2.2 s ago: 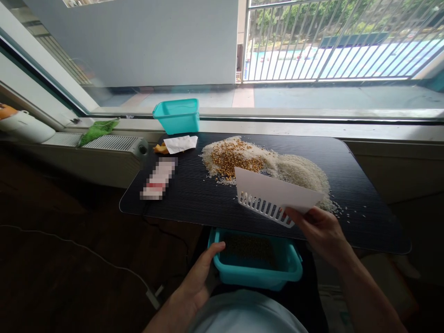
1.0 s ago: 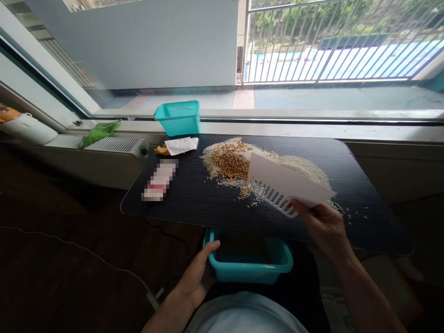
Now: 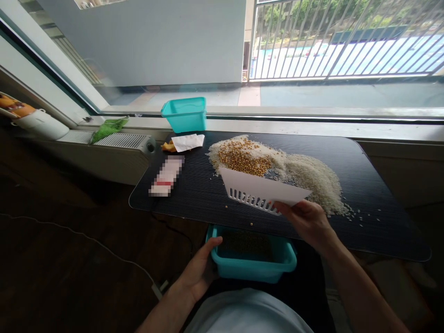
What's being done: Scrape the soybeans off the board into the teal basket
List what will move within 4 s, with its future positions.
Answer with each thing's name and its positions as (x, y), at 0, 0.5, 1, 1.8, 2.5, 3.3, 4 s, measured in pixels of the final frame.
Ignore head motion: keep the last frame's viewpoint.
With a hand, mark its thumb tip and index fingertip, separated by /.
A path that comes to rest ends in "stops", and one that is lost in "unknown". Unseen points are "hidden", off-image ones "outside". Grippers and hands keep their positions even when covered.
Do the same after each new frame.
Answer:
white slotted plastic scraper: (262, 191) (268, 206) (262, 212) (219, 216) (287, 190) (287, 199) (291, 209)
teal basket with beans: (252, 254) (244, 253) (245, 253) (216, 249) (265, 263) (260, 260) (261, 261)
left hand: (221, 236)/(228, 236) (214, 235)/(222, 236) (216, 236)/(223, 236) (188, 240)/(195, 238) (230, 239)/(237, 241) stops
right hand: (273, 204)/(270, 200) (285, 211)/(281, 208) (283, 219)/(277, 214) (241, 217)/(236, 217) (297, 205)/(295, 203) (302, 214)/(297, 211) (308, 223)/(301, 218)

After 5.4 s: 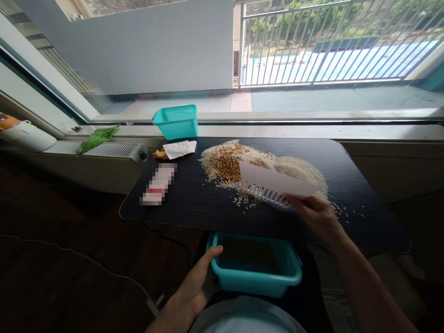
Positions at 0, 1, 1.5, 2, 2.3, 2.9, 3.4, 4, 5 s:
white slotted plastic scraper: (274, 184) (272, 193) (288, 200) (289, 216) (286, 201) (279, 208) (242, 212) (223, 191) (269, 187)
teal basket with beans: (255, 264) (256, 264) (258, 264) (259, 265) (259, 265) (259, 265) (232, 259) (189, 245) (254, 265)
left hand: (222, 243)/(227, 245) (223, 245)/(228, 244) (225, 245)/(231, 245) (226, 245)/(233, 246) (226, 245)/(233, 245) (226, 245)/(231, 245) (200, 242)/(209, 243) (160, 239)/(170, 236) (221, 243)/(228, 244)
right hand: (284, 197)/(283, 195) (284, 205)/(282, 204) (302, 215)/(298, 212) (308, 230)/(301, 224) (300, 216)/(297, 215) (295, 221)/(292, 219) (255, 226)/(250, 220) (228, 207)/(231, 203) (282, 200)/(280, 198)

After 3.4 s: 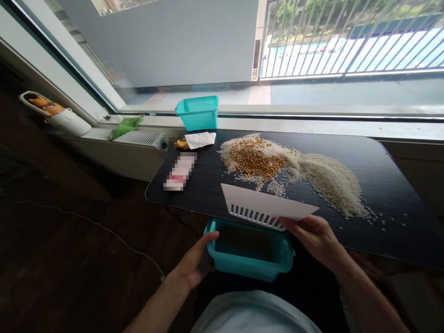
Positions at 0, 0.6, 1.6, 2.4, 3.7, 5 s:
white slotted plastic scraper: (264, 206) (245, 184) (294, 184) (291, 183) (273, 199) (317, 177)
teal basket with beans: (249, 251) (206, 233) (271, 260) (269, 257) (259, 254) (271, 258)
left hand: (218, 231)/(225, 233) (180, 223)/(189, 222) (239, 235)/(244, 237) (237, 235)/(240, 235) (228, 234)/(232, 234) (236, 234)/(239, 233)
right hand: (278, 221)/(271, 215) (250, 199)/(252, 197) (309, 198)/(305, 196) (305, 196)/(300, 195) (291, 211)/(286, 207) (325, 189)/(324, 186)

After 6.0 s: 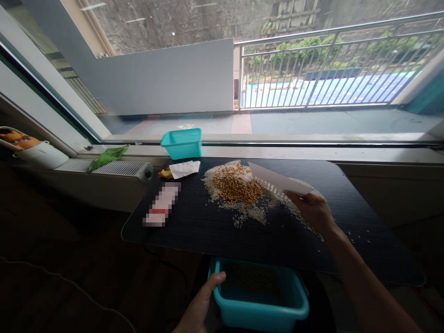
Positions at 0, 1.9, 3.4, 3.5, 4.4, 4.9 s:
white slotted plastic scraper: hidden (214, 159) (219, 175) (220, 176) (228, 173) (178, 211)
teal basket with beans: (260, 294) hidden hidden hidden (248, 282) (233, 285)

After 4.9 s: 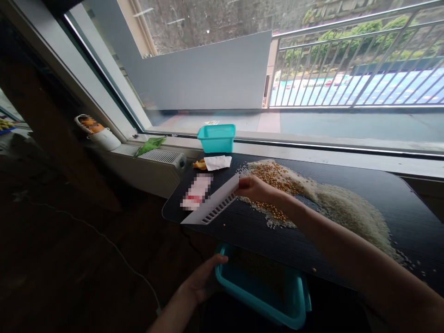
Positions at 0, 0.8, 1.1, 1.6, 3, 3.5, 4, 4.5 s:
white slotted plastic scraper: (214, 202) (338, 239) (360, 278) (265, 225) (232, 219) (214, 229) (205, 234) (223, 230)
teal basket with beans: (262, 285) (289, 306) (309, 320) (249, 283) (213, 265) (210, 268) (208, 268) (208, 265)
left hand: (228, 256)/(233, 258) (248, 271)/(256, 275) (264, 277)/(273, 281) (215, 267)/(222, 265) (185, 264)/(193, 259) (181, 269)/(191, 264) (180, 269)/(188, 262) (180, 268)/(188, 262)
right hand: (234, 193)/(229, 192) (363, 264)/(357, 255) (402, 310)/(391, 289) (284, 250)/(280, 237) (248, 211)/(243, 207) (232, 226)/(231, 216) (220, 232)/(220, 218) (238, 231)/(239, 214)

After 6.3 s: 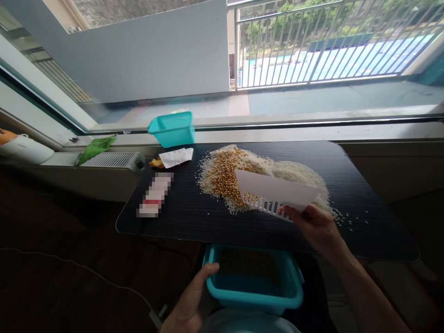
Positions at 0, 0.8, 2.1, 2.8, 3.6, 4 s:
white slotted plastic scraper: (273, 195) (274, 202) (275, 217) (275, 202) (269, 205) (274, 211)
teal basket with beans: hidden (256, 278) (235, 271) (252, 277) (250, 277) (245, 274)
right hand: (284, 208)/(283, 207) (287, 217)/(285, 215) (286, 231)/(284, 224) (284, 217)/(282, 214) (278, 219)/(277, 217) (284, 228)/(281, 222)

